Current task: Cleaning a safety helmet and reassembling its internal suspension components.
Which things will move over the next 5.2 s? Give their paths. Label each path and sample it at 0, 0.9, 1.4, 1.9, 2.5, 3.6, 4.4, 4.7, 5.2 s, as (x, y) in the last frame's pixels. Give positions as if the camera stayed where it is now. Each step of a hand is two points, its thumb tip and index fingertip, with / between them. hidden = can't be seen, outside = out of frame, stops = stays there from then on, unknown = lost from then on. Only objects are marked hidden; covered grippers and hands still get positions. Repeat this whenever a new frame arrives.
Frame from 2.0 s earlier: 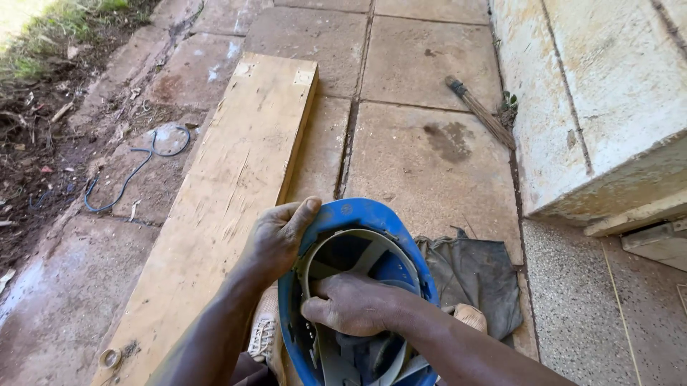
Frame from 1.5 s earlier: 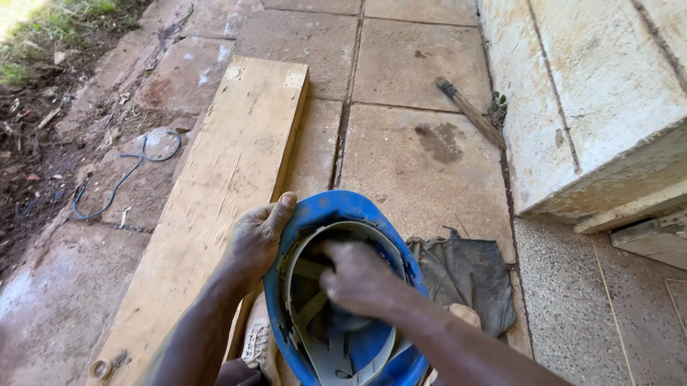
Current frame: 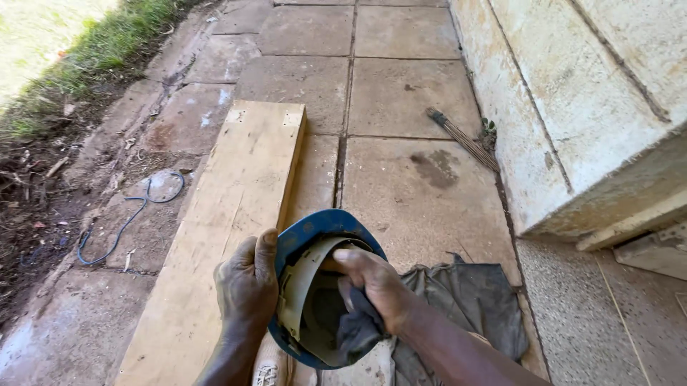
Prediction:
blue hard hat shell: (327, 287) (374, 291) (379, 310) (389, 296) (349, 264) (265, 269) outside (150, 318) (393, 200)
grey helmet suspension harness: (325, 300) (374, 284) (385, 294) (382, 283) (254, 234) (331, 347) stops
small dark cleaning rag: (359, 322) (353, 357) (353, 347) (353, 336) hidden (431, 326) (412, 281) (405, 266) hidden
left hand: (272, 232)/(274, 253) (312, 241)/(307, 264) (304, 232)/(303, 263) (294, 226)/(302, 257) (257, 227)/(264, 250) (222, 248)/(208, 243) outside (106, 338)/(80, 338) (320, 255)/(313, 236)
right hand: (339, 246)/(310, 257) (315, 289)/(316, 299) (328, 284)/(322, 282) (322, 279)/(312, 278) (293, 312)/(274, 308) (373, 279)/(386, 275) (371, 267)/(384, 278) (386, 240)/(383, 231) (427, 203)/(430, 211)

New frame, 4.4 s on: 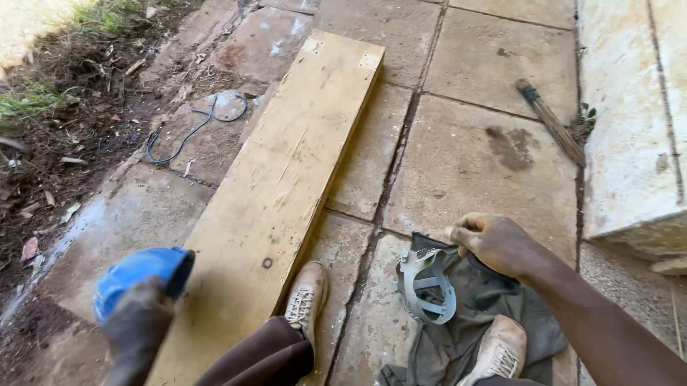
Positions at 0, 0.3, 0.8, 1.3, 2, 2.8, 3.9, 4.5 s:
blue hard hat shell: (143, 279) (229, 231) (482, 171) (466, 218) (402, 269) (421, 276) (407, 276) (414, 285)
small dark cleaning rag: (487, 257) (482, 240) hidden hidden (399, 251) (396, 221) stops
left hand: (162, 293)/(158, 290) (194, 239)/(172, 234) (416, 205)/(406, 186) (433, 188)/(419, 157) (352, 246)/(355, 199) (360, 254)/(369, 203) (354, 249)/(358, 197) (360, 256)/(377, 199)
right hand: (448, 233)/(455, 247) (469, 209)/(464, 200) (507, 184)/(505, 194) (475, 213)/(476, 223) (390, 262)/(382, 228) (406, 222)/(414, 214) (416, 236)/(401, 208) (398, 226)/(401, 210)

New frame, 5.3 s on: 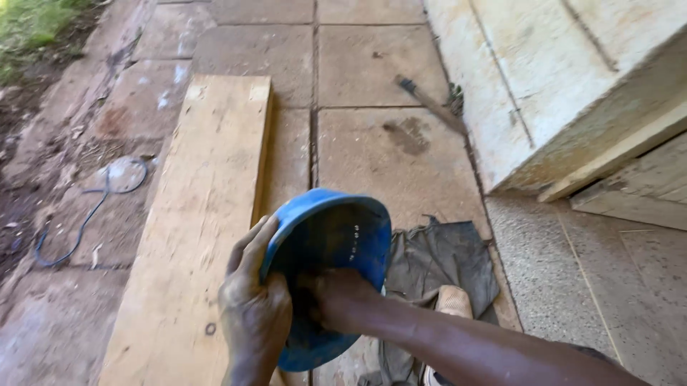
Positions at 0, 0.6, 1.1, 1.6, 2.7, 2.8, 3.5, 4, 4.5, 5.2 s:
blue hard hat shell: (325, 273) (325, 269) (323, 270) (317, 276) (301, 211) (304, 206) (274, 213) (318, 223) (344, 248) (351, 257)
small dark cleaning rag: (304, 297) (311, 295) (312, 266) (287, 316) (390, 181) (394, 184) (324, 224) (350, 209) (302, 252) (301, 226)
left hand: (269, 274)/(277, 216) (263, 271)/(267, 213) (252, 266)/(257, 214) (258, 258)/(253, 247) (258, 234)/(229, 228) (244, 229)/(217, 222) (251, 261)/(228, 232) (278, 270)/(281, 262) (298, 260)/(291, 247) (290, 254)/(300, 253)
right hand: (310, 304)/(305, 291) (311, 302)/(311, 300) (313, 288)/(304, 269) (287, 329)/(285, 305) (368, 188)/(386, 180) (370, 190)/(384, 184) (325, 238)/(327, 202) (353, 239)/(341, 220) (307, 266)/(296, 251) (310, 217)/(307, 208)

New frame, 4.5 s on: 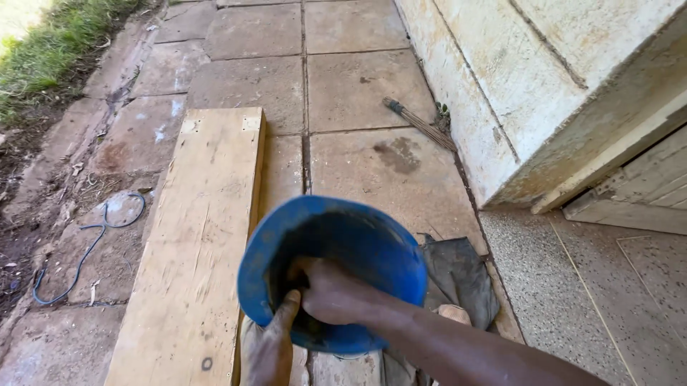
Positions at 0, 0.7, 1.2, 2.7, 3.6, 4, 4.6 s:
blue hard hat shell: (335, 273) (343, 282) (342, 282) (350, 298) (319, 293) (328, 289) (309, 278)
small dark cleaning rag: (294, 281) (292, 255) (304, 271) (289, 262) (314, 228) (305, 290) (328, 381)
left hand: (289, 289)/(284, 276) (282, 283)/(293, 281) (298, 313)/(299, 305) (306, 312)/(310, 304) (279, 308)/(280, 307) (284, 306)/(286, 285) (263, 296)/(258, 247)
right hand: (299, 295)/(288, 281) (300, 246)/(297, 236) (314, 273)/(313, 261) (299, 260)/(294, 241) (332, 240)/(325, 226) (320, 304)/(313, 295) (334, 384)/(308, 373)

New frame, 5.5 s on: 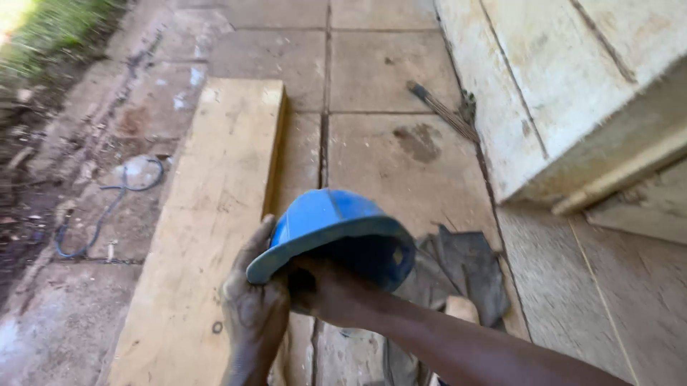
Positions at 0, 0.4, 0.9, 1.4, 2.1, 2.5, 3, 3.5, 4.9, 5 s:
blue hard hat shell: (333, 244) (321, 246) (319, 240) (321, 234) (346, 232) (311, 213) (331, 244) (360, 261) (362, 263) (351, 263)
small dark cleaning rag: (301, 283) (302, 280) (298, 277) (301, 286) (314, 251) (306, 261) (296, 273) (344, 210) (321, 239) (308, 275)
left hand: (274, 256)/(266, 221) (273, 259)/(273, 258) (265, 256)/(277, 266) (259, 243)/(278, 250) (319, 273)/(288, 238) (266, 243)/(270, 235) (284, 276)/(280, 256) (313, 297)/(304, 273) (310, 290)/(302, 264) (304, 291)/(297, 261)
right hand: (291, 294)/(281, 271) (301, 271)/(295, 260) (317, 288)/(303, 277) (305, 294)/(297, 276) (309, 225)/(292, 221) (299, 286)/(292, 252) (300, 298)/(283, 272) (335, 201)/(341, 199) (320, 251)/(315, 240) (312, 270)/(307, 256)

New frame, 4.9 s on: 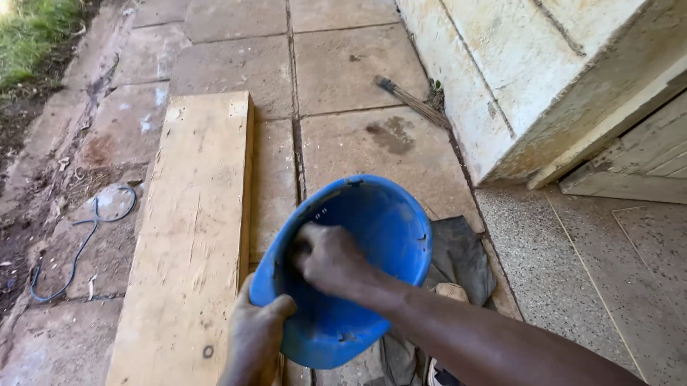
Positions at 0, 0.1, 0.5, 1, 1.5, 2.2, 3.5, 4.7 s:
blue hard hat shell: (343, 270) (332, 272) (331, 264) (316, 261) (296, 257) (316, 276) (307, 262) (268, 240)
small dark cleaning rag: (297, 252) (287, 291) (313, 251) (282, 277) (280, 349) (268, 290) (255, 303) (307, 326)
left hand: (293, 305)/(283, 279) (287, 306)/(277, 277) (279, 297)/(265, 267) (262, 292)/(244, 264) (244, 283)/(229, 265) (260, 288)/(249, 272) (229, 279)/(224, 275) (195, 263)/(198, 286)
right hand: (296, 264)/(292, 254) (290, 285)/(284, 272) (313, 259)/(310, 256) (295, 286)/(287, 268) (272, 345)/(260, 339) (265, 306)/(270, 297) (251, 309)/(246, 297) (291, 312)/(279, 310)

